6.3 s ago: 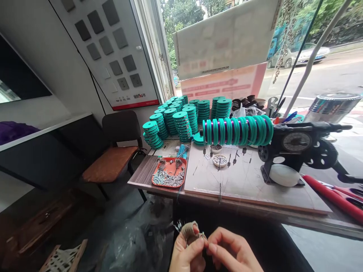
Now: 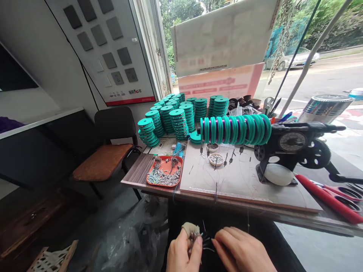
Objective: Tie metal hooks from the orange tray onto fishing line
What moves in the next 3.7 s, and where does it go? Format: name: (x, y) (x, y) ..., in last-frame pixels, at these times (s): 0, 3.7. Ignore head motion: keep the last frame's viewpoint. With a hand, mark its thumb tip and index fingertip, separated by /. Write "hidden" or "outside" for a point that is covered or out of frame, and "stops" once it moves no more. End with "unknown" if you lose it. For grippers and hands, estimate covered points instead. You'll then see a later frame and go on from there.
right hand: (216, 237)/(220, 251) (222, 265)/outside

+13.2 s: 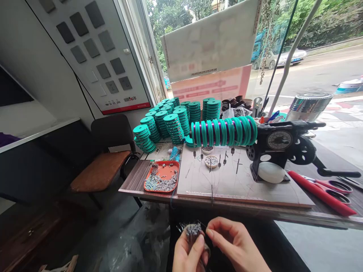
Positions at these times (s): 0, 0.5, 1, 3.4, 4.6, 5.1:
bundle of thin wires with silver tackle pieces: hidden hidden hidden hidden (174, 193) (192, 236)
bunch of dark metal tackle pieces: hidden hidden (189, 232) (168, 205) (166, 172) (166, 172)
right hand: (205, 228)/(207, 239) (205, 226)/(207, 236) (211, 228)/(212, 238) (220, 243)/(228, 257) unknown

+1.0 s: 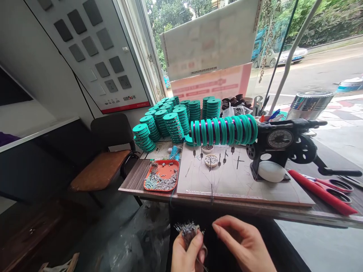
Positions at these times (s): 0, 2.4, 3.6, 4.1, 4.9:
bundle of thin wires with silver tackle pieces: hidden hidden (173, 193) (191, 236) (193, 237)
bunch of dark metal tackle pieces: (188, 231) (168, 204) (165, 171) stops
left hand: (202, 231)/(200, 235) (175, 208)/(174, 201) (176, 190)/(179, 193) (190, 229)/(194, 234) (192, 231)/(195, 236)
right hand: (210, 228)/(211, 237) (219, 243)/(227, 257) unknown

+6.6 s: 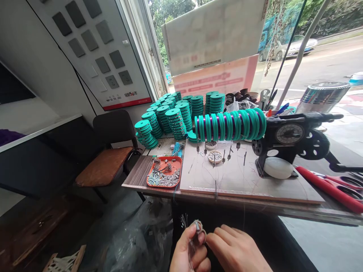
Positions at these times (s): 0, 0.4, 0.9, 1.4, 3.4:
bunch of grey metal tackle pieces: (157, 162) (157, 162) (157, 162) (157, 162) (161, 182)
left hand: (196, 225)/(200, 230) (200, 229)/(202, 235) (202, 227)/(202, 229) (198, 226)/(196, 237) (174, 185)/(173, 188)
right hand: (212, 241)/(213, 250) (211, 236)/(216, 249) (215, 236)/(209, 236) (224, 227)/(219, 235) (215, 229)/(215, 236)

